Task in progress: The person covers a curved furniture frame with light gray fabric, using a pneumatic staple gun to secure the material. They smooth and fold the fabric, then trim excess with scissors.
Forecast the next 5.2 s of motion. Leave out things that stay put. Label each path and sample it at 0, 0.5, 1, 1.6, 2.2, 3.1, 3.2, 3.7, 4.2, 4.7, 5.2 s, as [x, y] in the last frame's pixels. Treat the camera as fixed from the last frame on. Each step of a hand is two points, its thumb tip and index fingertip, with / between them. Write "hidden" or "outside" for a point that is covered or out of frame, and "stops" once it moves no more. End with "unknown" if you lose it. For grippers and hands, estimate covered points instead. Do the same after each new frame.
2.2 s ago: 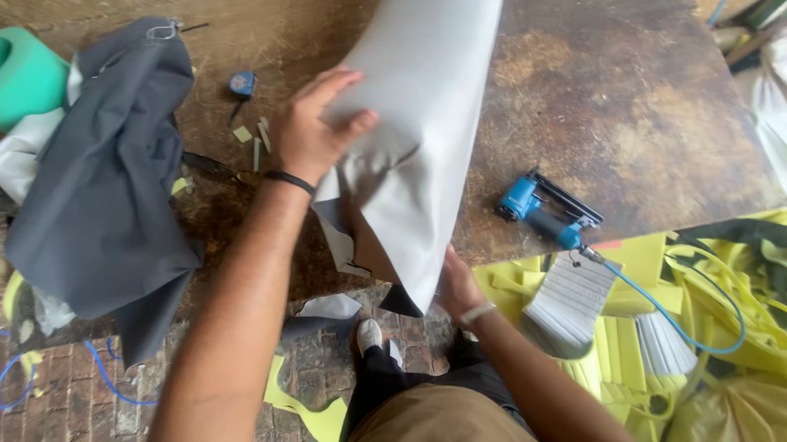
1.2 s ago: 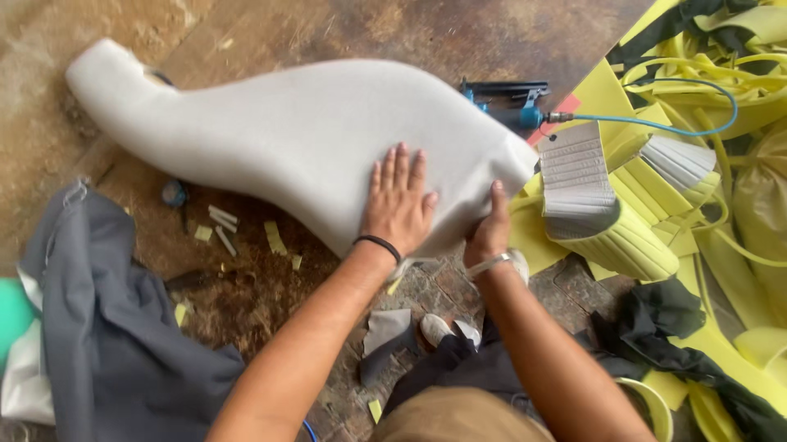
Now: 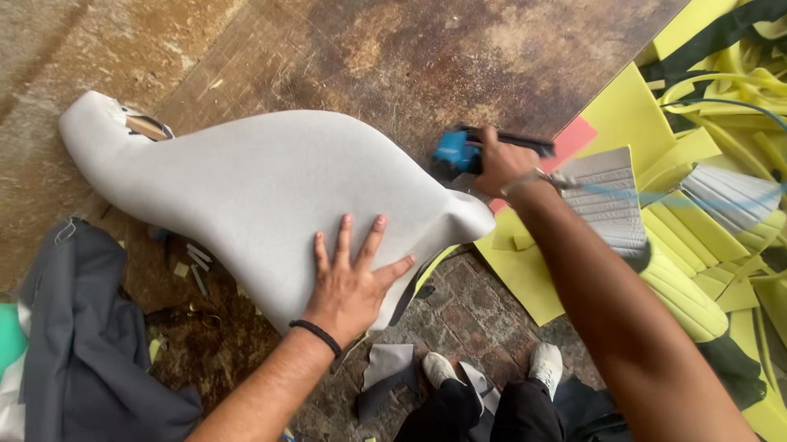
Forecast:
curved furniture frame covered in light gray fabric: [283, 196] [293, 196] [301, 219] [299, 222] [275, 238] [298, 226] [292, 231] [282, 219] [296, 217] [303, 212] [310, 212]
blue pneumatic staple gun: [482, 150] [432, 315] [422, 338] [395, 357] [490, 307] [491, 270] [473, 287] [458, 296] [521, 288] [522, 277] [490, 279]
left hand: [388, 279]/[415, 259] [387, 272]/[410, 245] [396, 268]/[416, 246] [376, 258]/[390, 213] [423, 223]/[414, 177] [451, 227]/[460, 182] [446, 219]/[453, 176] [440, 222]/[437, 181] [457, 224]/[455, 222] [458, 233]/[458, 232] [467, 221]/[457, 225]
right hand: [478, 179]/[493, 140] [434, 332]/[438, 302] [421, 355]/[420, 331] [400, 372]/[397, 344] [464, 319]/[468, 319] [475, 297]/[483, 270] [461, 306]/[467, 280] [446, 323]/[454, 304] [503, 304]/[507, 280] [501, 297]/[503, 281] [470, 302]/[472, 284]

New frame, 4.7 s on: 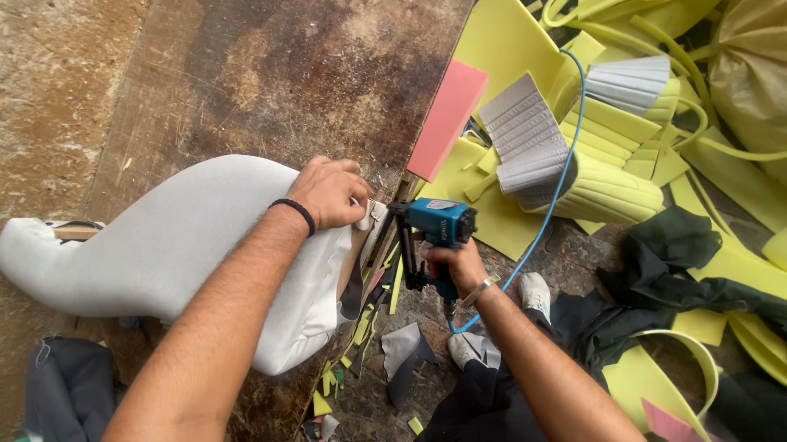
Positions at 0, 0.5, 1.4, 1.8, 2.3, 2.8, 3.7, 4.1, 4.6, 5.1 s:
curved furniture frame covered in light gray fabric: [197, 242] [200, 240] [206, 245] [191, 247] [190, 253] [209, 261] [263, 242] [241, 265] [216, 264] [187, 274]
blue pneumatic staple gun: [434, 231] [406, 243] [409, 233] [425, 173] [391, 87] [409, 82] stops
left hand: [359, 211]/[363, 209] [364, 197]/[361, 204] [322, 154]/[336, 169] [281, 150]/[299, 152] [294, 151]/[299, 152] [299, 150]/[303, 146] [252, 333]/[275, 311] [194, 370]/[220, 353] [122, 390]/[132, 356] [268, 387]/[275, 371]
right hand: [425, 256]/[425, 240] [399, 269]/[397, 252] [405, 261]/[400, 244] [421, 197]/[430, 180] [391, 104]/[365, 90] [371, 192]/[367, 193] [289, 206]/[315, 157] [299, 205]/[324, 204] [301, 245]/[311, 246] [181, 316]/[161, 284]

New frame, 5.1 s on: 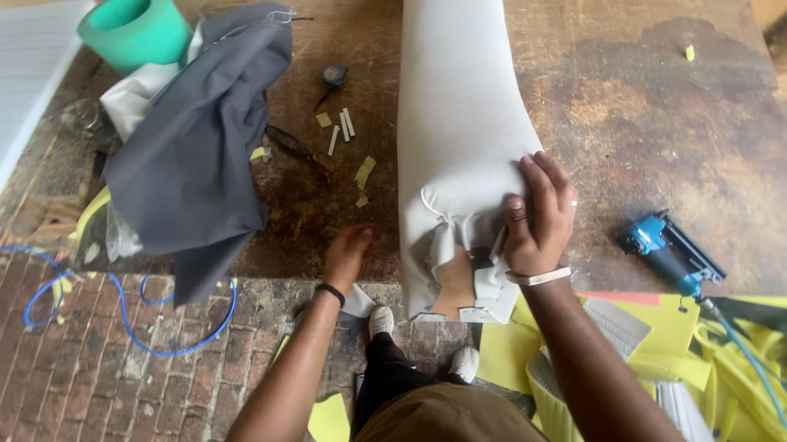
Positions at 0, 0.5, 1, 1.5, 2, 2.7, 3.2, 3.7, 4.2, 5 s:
curved furniture frame covered in light gray fabric: [464, 129] [476, 144] [463, 126] [472, 141] [472, 141] [481, 146] [475, 144] [471, 147] [475, 146] [483, 142]
large metal scissors: [299, 149] [302, 153] [301, 151] [462, 341] [545, 373] [508, 368] [511, 366] [515, 370] [520, 362] [526, 350]
left hand: [369, 231]/[371, 224] [341, 159]/[308, 160] [320, 180]/[317, 173] [448, 392]/[434, 403] [547, 401]/[538, 391] [507, 291]/[489, 296] [500, 289]/[487, 297] [497, 290]/[482, 297] [496, 289]/[481, 300] [501, 293]/[483, 304]
right hand: [512, 191]/[527, 157] [514, 204]/[534, 176] [512, 187]/[530, 156] [450, 405]/[440, 392] [517, 429]/[508, 405] [484, 420]/[490, 409] [479, 409]/[490, 408] [487, 411]/[494, 412] [493, 404]/[497, 407] [497, 393]/[499, 393]

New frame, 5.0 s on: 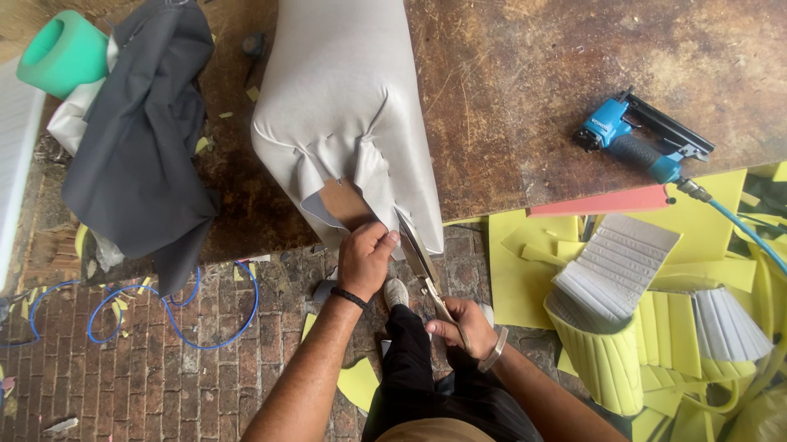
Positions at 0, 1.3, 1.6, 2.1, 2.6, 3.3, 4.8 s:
curved furniture frame covered in light gray fabric: [344, 86] [346, 82] [345, 74] [343, 73] [346, 71] [341, 76] [341, 69]
large metal scissors: [427, 282] [426, 271] [423, 265] [427, 261] [421, 258] [421, 246] [418, 267]
left hand: [396, 233]/[383, 247] [398, 247]/[397, 256] [393, 245]/[395, 257] [387, 189]/[384, 199] [384, 191]/[387, 188] [381, 201]/[387, 209] [375, 164]/[312, 135]
right hand: [429, 331]/[440, 331] [423, 312]/[433, 314] [427, 310]/[435, 312] [424, 309]/[437, 310] [416, 302]/[427, 303] [422, 295]/[436, 293] [431, 316]/[437, 316]

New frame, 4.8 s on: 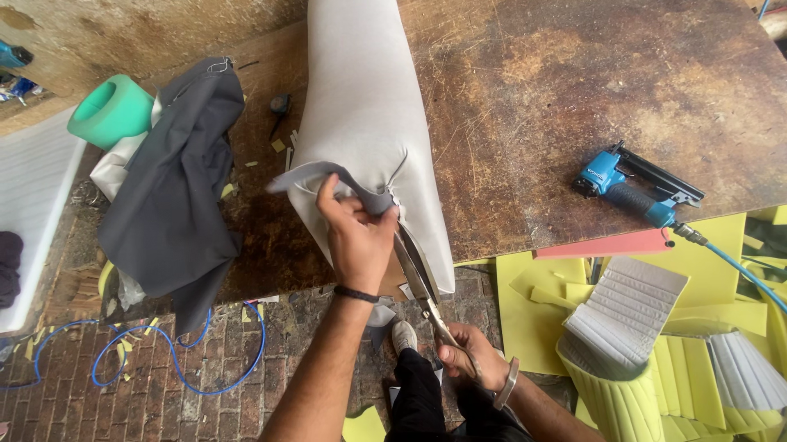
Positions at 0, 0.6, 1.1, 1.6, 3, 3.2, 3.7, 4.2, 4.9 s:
curved furniture frame covered in light gray fabric: [363, 123] [364, 124] [360, 126] [365, 121] [356, 122] [359, 124] [359, 128] [350, 123] [353, 108]
large metal scissors: [425, 304] [426, 283] [425, 280] [433, 273] [422, 275] [424, 280] [448, 311] [407, 321] [394, 316]
gray fabric offcut strip: [338, 178] [339, 199] [336, 203] [343, 208] [357, 206] [360, 209] [274, 207] [288, 179] [288, 179]
left hand: [391, 206]/[335, 179] [380, 210]/[341, 184] [377, 214]/[343, 189] [379, 214]/[351, 194] [376, 223]/[351, 207] [371, 229]/[351, 214] [255, 248]/[209, 233] [344, 262]/[333, 264] [346, 267]/[350, 260]
right hand: [439, 354]/[444, 354] [434, 332]/[446, 333] [435, 325]/[448, 327] [441, 320]/[447, 322] [424, 319]/[429, 317] [421, 330]/[439, 327] [450, 357]/[462, 355] [396, 351]/[419, 360] [381, 335]/[394, 349]

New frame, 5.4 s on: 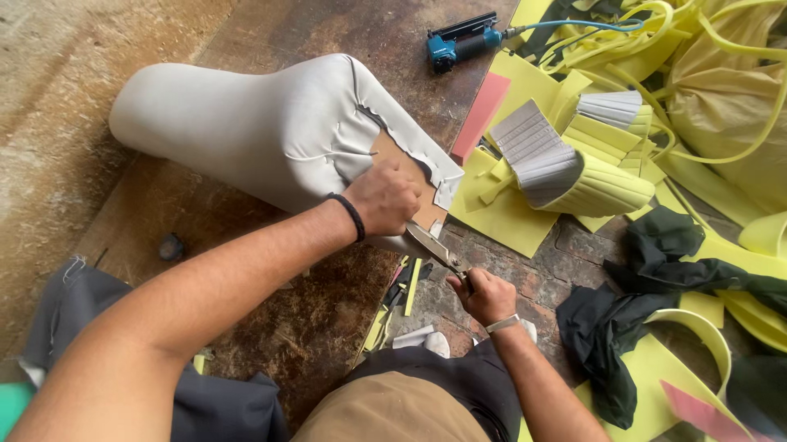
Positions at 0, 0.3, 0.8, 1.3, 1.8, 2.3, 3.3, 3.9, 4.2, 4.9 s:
curved furniture frame covered in light gray fabric: [264, 129] [252, 130] [240, 127] [236, 134] [225, 135] [216, 133] [212, 124] [204, 125] [204, 126] [208, 132]
large metal scissors: [445, 258] [432, 255] [411, 252] [359, 207] [350, 198] [382, 221] [352, 253] [355, 268] [345, 262] [346, 258]
left hand: [401, 200]/[392, 214] [407, 208]/[401, 211] [412, 211]/[404, 219] [410, 215]/[407, 218] [409, 218]/[405, 222] [455, 244]/[455, 246] [327, 183]/[329, 183] [341, 176]/[338, 172] [340, 175]/[338, 170] [335, 151]/[328, 149]
right hand: [443, 278]/[468, 286] [419, 271]/[444, 270] [394, 257]/[420, 254] [386, 251]/[402, 256] [363, 258]/[377, 254] [390, 273]/[403, 271] [333, 294]/[365, 304] [334, 311]/[366, 326] [320, 299]/[354, 316] [323, 299]/[355, 314]

